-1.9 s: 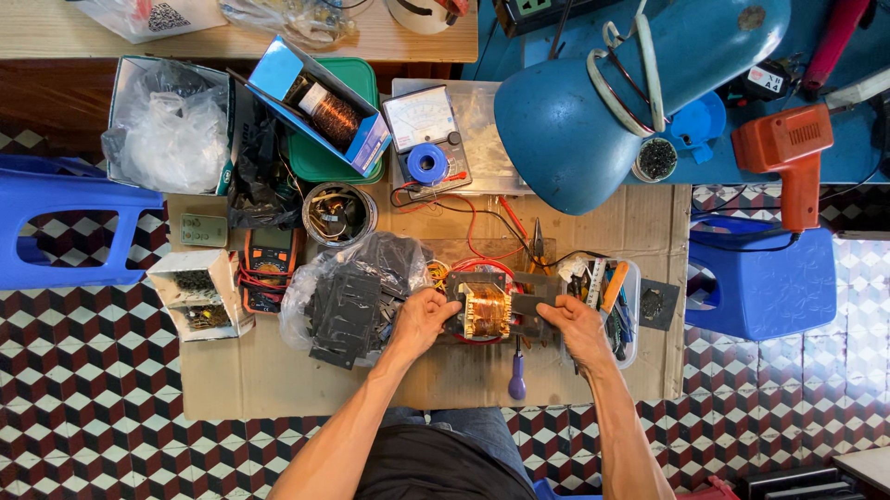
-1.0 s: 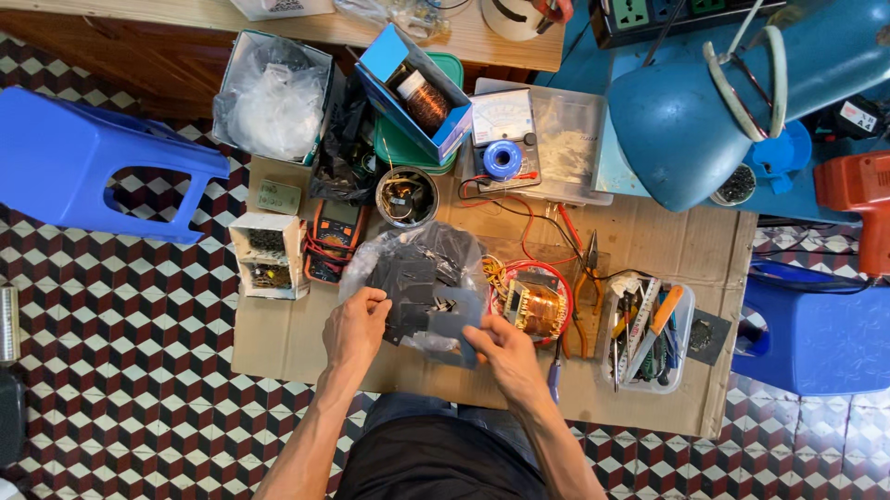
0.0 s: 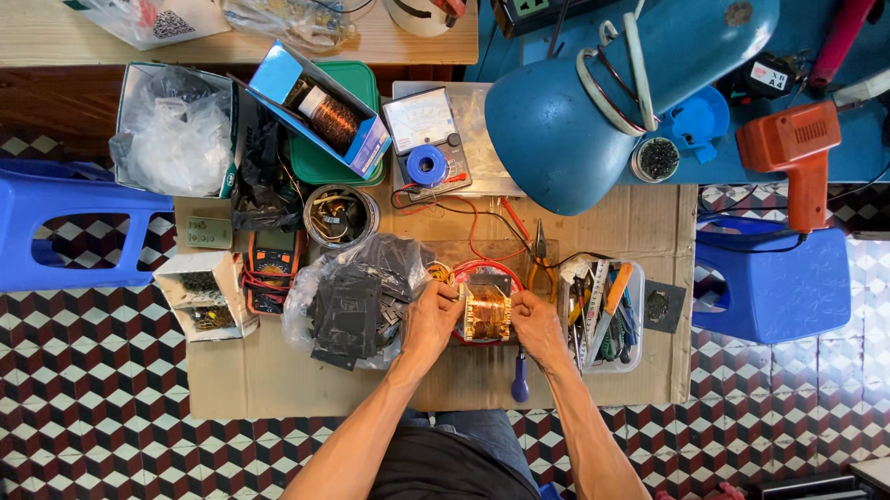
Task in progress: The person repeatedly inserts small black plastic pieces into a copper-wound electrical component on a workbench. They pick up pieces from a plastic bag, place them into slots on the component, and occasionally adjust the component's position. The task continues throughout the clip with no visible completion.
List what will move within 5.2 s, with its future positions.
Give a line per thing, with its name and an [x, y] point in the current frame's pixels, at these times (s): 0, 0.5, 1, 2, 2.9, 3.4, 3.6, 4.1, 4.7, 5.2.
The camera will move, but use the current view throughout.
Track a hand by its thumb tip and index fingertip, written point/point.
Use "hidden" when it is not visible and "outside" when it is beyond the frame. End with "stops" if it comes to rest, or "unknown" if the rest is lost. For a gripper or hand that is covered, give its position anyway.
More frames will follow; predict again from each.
clear plastic bag of black plates: [356, 299] [356, 299] [356, 299] [363, 289] [373, 289] [370, 293] [375, 292] [388, 285] [360, 310] [319, 333]
black E-shaped plate: hidden [543, 308] [448, 351] hidden hidden hidden hidden hidden hidden hidden
left hand: [468, 294]/[453, 289] [466, 300]/[451, 293] [369, 320]/[367, 306] [316, 233]/[312, 234] [328, 308]/[324, 310] [357, 290]/[360, 294] [404, 292]/[406, 291] [347, 281]/[358, 286] [342, 331]/[356, 331] [274, 344]/[305, 342]
right hand: [510, 304]/[507, 304] [555, 310]/[553, 310] [478, 354]/[466, 355] [424, 215]/[435, 217] [395, 349]/[413, 345] [404, 352]/[414, 348] [416, 338]/[450, 321] [455, 291]/[460, 279] [423, 302]/[431, 283] [334, 358]/[334, 336]

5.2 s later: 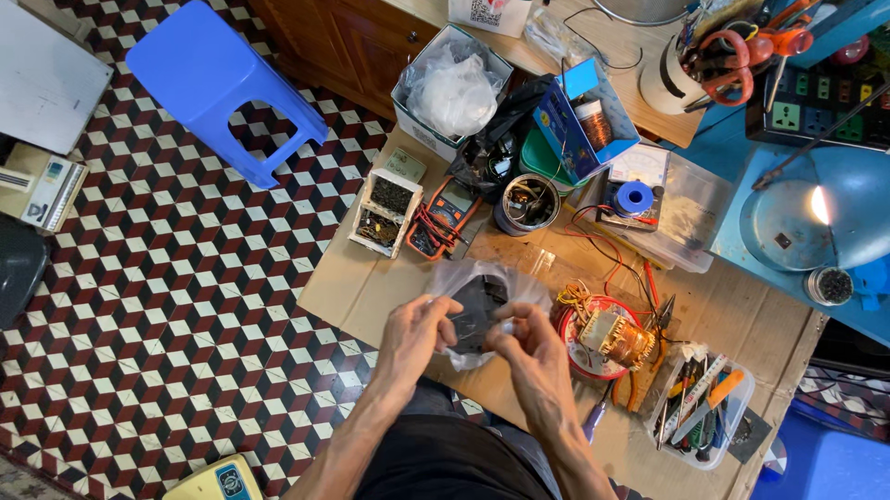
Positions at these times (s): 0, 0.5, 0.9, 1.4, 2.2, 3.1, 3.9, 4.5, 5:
copper-wound transformer coil: [620, 339] [620, 339] [620, 339] [620, 339] [606, 355] [671, 368] [639, 360] [627, 368] [617, 358]
clear plastic bag of black plates: [481, 311] [374, 320] [379, 321] [419, 334] [404, 328] stops
left hand: [445, 300]/[460, 312] [320, 286]/[345, 311] [306, 291]/[329, 319] [431, 303]/[418, 299] [594, 369]/[626, 336] [684, 379]/[671, 357] [613, 362]/[610, 364] [644, 340]/[643, 347] [622, 326]/[639, 341]
right hand: [497, 336]/[500, 319] [385, 365]/[385, 352] [364, 390]/[366, 371] [568, 401]/[565, 381] [609, 486]/[604, 477] [670, 437]/[652, 383] [668, 362]/[641, 348] [653, 356]/[630, 347] [677, 367]/[627, 363]

